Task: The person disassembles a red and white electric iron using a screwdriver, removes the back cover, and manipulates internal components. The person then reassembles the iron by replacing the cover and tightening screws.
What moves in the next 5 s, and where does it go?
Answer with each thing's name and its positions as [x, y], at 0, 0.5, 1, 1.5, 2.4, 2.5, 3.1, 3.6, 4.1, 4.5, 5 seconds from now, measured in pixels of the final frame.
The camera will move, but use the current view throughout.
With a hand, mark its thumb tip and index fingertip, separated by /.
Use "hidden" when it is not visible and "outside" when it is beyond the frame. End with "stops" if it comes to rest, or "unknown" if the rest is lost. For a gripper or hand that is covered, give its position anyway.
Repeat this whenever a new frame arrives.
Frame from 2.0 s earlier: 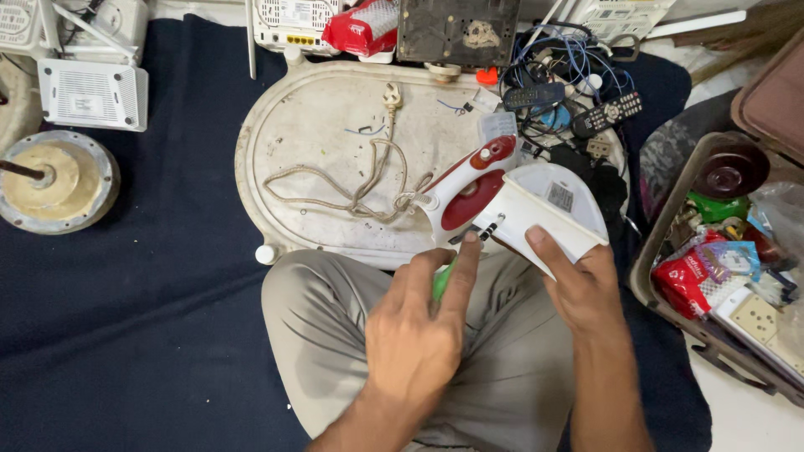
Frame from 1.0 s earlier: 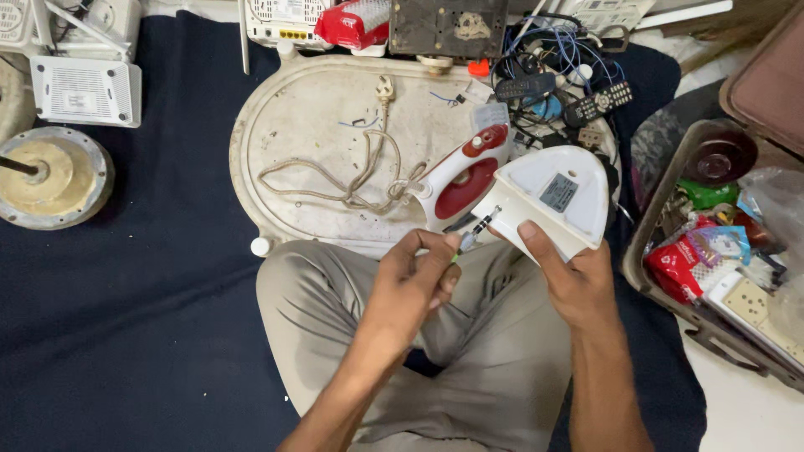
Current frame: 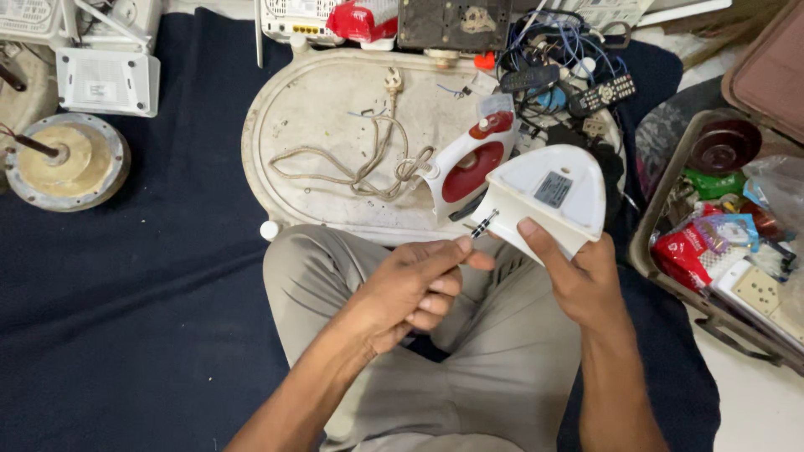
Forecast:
white plastic back cover of the iron: [545, 198] [546, 188] [544, 184] [540, 177] [570, 198] [571, 202] [523, 177] [510, 166] [513, 165] [507, 165] [522, 170]
green-handled screwdriver: [460, 246] [461, 227] [458, 219] [448, 219] [464, 251] [467, 252] [453, 210] [444, 193] [442, 203] [443, 191] [459, 205]
left hand: [465, 239]/[463, 255] [474, 233]/[461, 201] [469, 234]/[449, 209] [453, 194]/[470, 228] [479, 234]/[480, 250] [482, 246]/[480, 261] [453, 202]/[459, 223] [453, 199]/[433, 195] [444, 179]/[463, 207] [456, 194]/[441, 188] [460, 194]/[469, 218]
right hand: [528, 229]/[520, 208] [527, 219]/[519, 197] [525, 216]/[518, 195] [523, 208]/[518, 188] [543, 229]/[543, 203] [545, 236]/[545, 209] [508, 202]/[501, 186] [495, 190]/[489, 181] [501, 191]/[496, 175] [497, 185]/[489, 177] [514, 196]/[505, 183]

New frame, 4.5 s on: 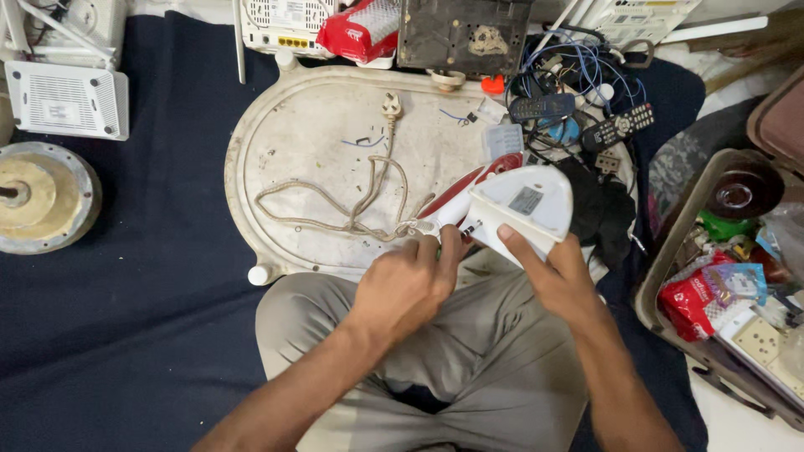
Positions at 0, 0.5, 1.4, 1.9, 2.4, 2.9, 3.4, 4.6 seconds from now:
white plastic back cover of the iron: [520, 211] [540, 228] [515, 233] [495, 241] [501, 257] [504, 281] [454, 298] [371, 239]
green-handled screwdriver: [447, 244] [466, 271] [451, 269] [436, 270] [439, 280] [435, 309] [398, 293] [344, 218]
left hand: [462, 250]/[444, 236] [467, 262]/[476, 284] [459, 270]/[459, 287] [437, 267]/[434, 277] [421, 301]/[423, 275] [455, 312]/[439, 294] [424, 297]/[422, 281] [346, 228]/[342, 223]
right hand: [508, 235]/[498, 221] [528, 259]/[519, 238] [506, 258]/[501, 237] [487, 254]/[480, 246] [491, 269]/[481, 258] [503, 286]/[483, 264] [447, 304]/[433, 284] [430, 271]/[428, 254]

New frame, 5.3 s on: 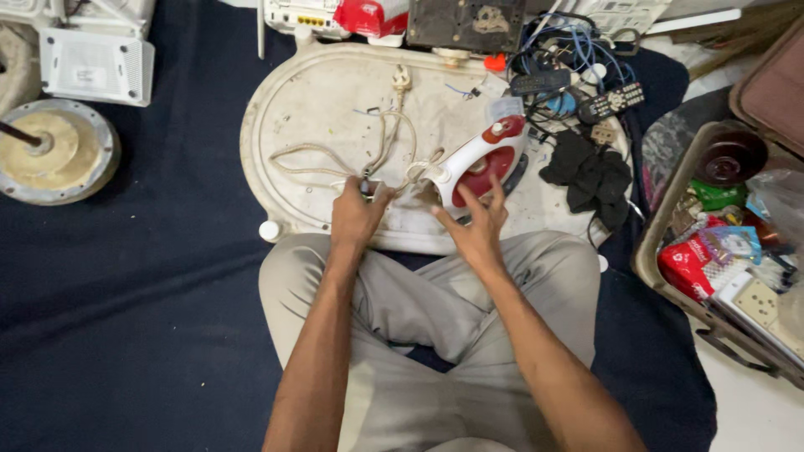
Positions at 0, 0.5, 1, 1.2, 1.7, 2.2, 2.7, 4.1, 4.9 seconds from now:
red and white electric iron: [484, 166] [477, 158] [492, 161] [486, 164] [477, 176] [471, 160] [476, 157] [472, 163] [460, 164]
white plastic back cover of the iron: [384, 195] [381, 197] [381, 190] [374, 199] [352, 225] stops
green-handled screwdriver: [366, 187] [365, 185] [348, 182] [361, 180] [417, 203] [454, 186] hidden hidden hidden
left hand: [391, 190]/[367, 188] [388, 189]/[368, 188] [355, 186]/[351, 181] [367, 180]/[357, 166] [432, 215]/[423, 176] [456, 196]/[453, 176] [448, 196]/[461, 169] [453, 196]/[445, 193] [440, 211]/[433, 201]
right hand: [435, 214]/[459, 186] [453, 198]/[468, 174] [502, 178]/[494, 170] [512, 173]/[493, 172] [526, 164]/[498, 166] [512, 164]/[492, 162] [511, 167]/[493, 167] [503, 177]/[487, 172] [485, 179]/[472, 179]

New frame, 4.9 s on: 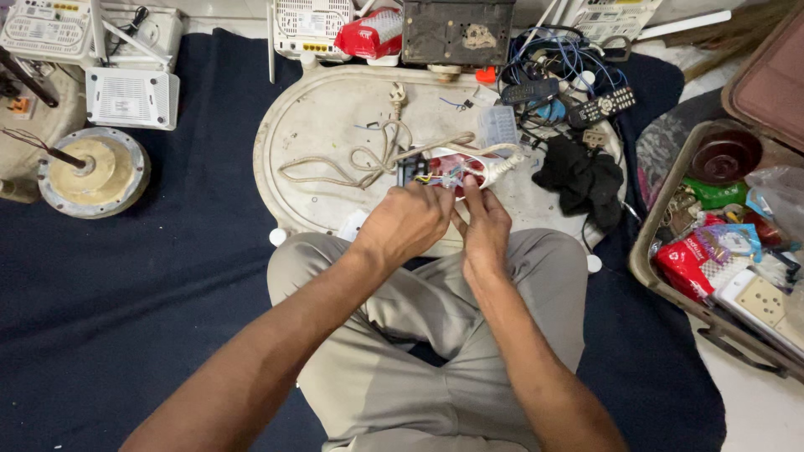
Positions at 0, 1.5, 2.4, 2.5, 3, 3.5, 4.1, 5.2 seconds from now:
red and white electric iron: [450, 171] [453, 171] [455, 171] [454, 169] [465, 165] [470, 170] [473, 163] [475, 165]
left hand: [431, 212]/[424, 202] [431, 204]/[427, 200] [429, 204]/[429, 190] [429, 199]/[427, 189] [436, 188]/[433, 167] [439, 188]/[438, 169] [444, 182]/[439, 174] [453, 182]/[451, 167]

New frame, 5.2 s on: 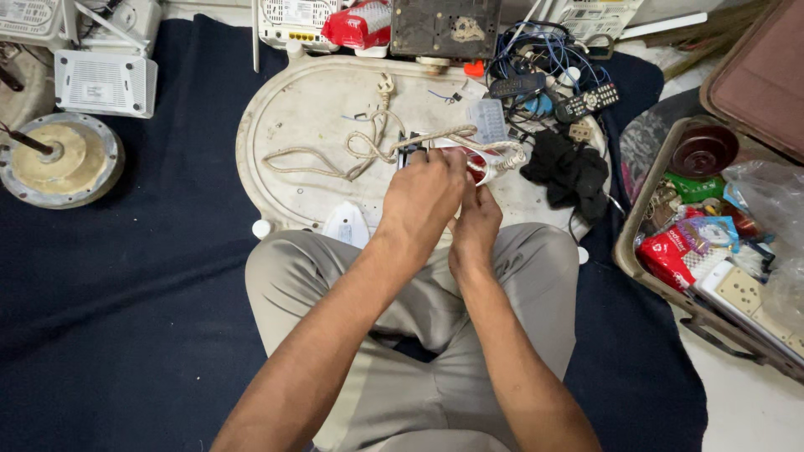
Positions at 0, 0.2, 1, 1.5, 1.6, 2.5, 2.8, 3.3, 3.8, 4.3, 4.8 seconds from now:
red and white electric iron: [465, 162] [464, 162] [466, 162] [466, 161] [465, 159] [469, 161] [472, 162] [477, 152] [479, 150] [480, 138] [480, 139]
left hand: [443, 179]/[441, 163] [435, 190]/[440, 182] [444, 181]/[443, 168] [443, 180]/[439, 172] [444, 184]/[440, 181] [440, 172]/[437, 163] [458, 184]/[452, 184] [456, 207]/[448, 180] [459, 161]/[454, 159] [460, 170]/[457, 172] [463, 171]/[462, 167]
right hand: [471, 176]/[457, 172] [471, 179]/[460, 172] [469, 176]/[460, 175] [475, 176]/[465, 168] [476, 176]/[466, 171] [477, 175]/[468, 174] [480, 183]/[472, 174] [487, 171]/[478, 168] [489, 166]/[480, 160] stops

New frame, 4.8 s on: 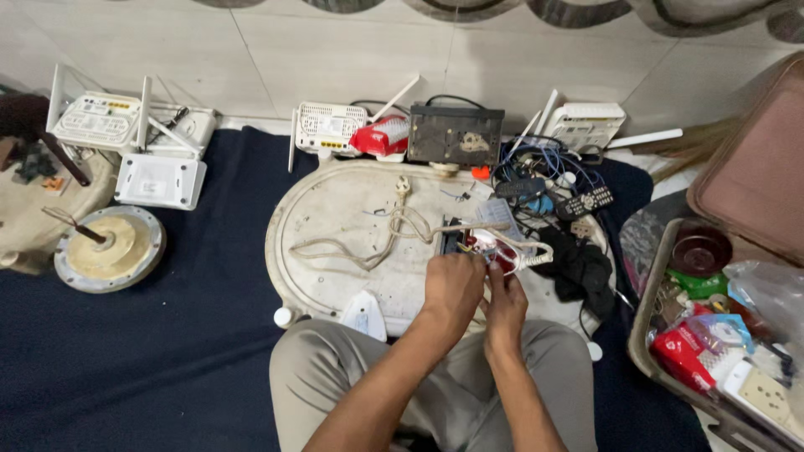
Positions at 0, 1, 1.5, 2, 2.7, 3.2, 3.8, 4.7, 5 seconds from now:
red and white electric iron: [486, 249] [483, 261] [484, 259] [480, 263] [480, 261] [486, 262] [478, 264] [479, 264] [491, 264]
green-handled screwdriver: hidden [437, 287] [438, 286] [437, 289] [441, 298] [420, 301] [414, 316] [406, 335] hidden
left hand: [473, 276]/[472, 273] [478, 276]/[469, 270] [481, 274]/[472, 271] [485, 274]/[478, 274] [485, 272]/[477, 267] [480, 269]/[475, 254] [406, 266]/[402, 274] [411, 273]/[403, 270] [478, 267]/[482, 247]
right hand: [497, 268]/[489, 265] [497, 276]/[487, 277] [497, 279]/[492, 272] [496, 281]/[489, 275] [494, 284]/[491, 275] [502, 278]/[495, 269] [506, 282]/[496, 281] [505, 279]/[499, 272] [499, 276]/[494, 272]

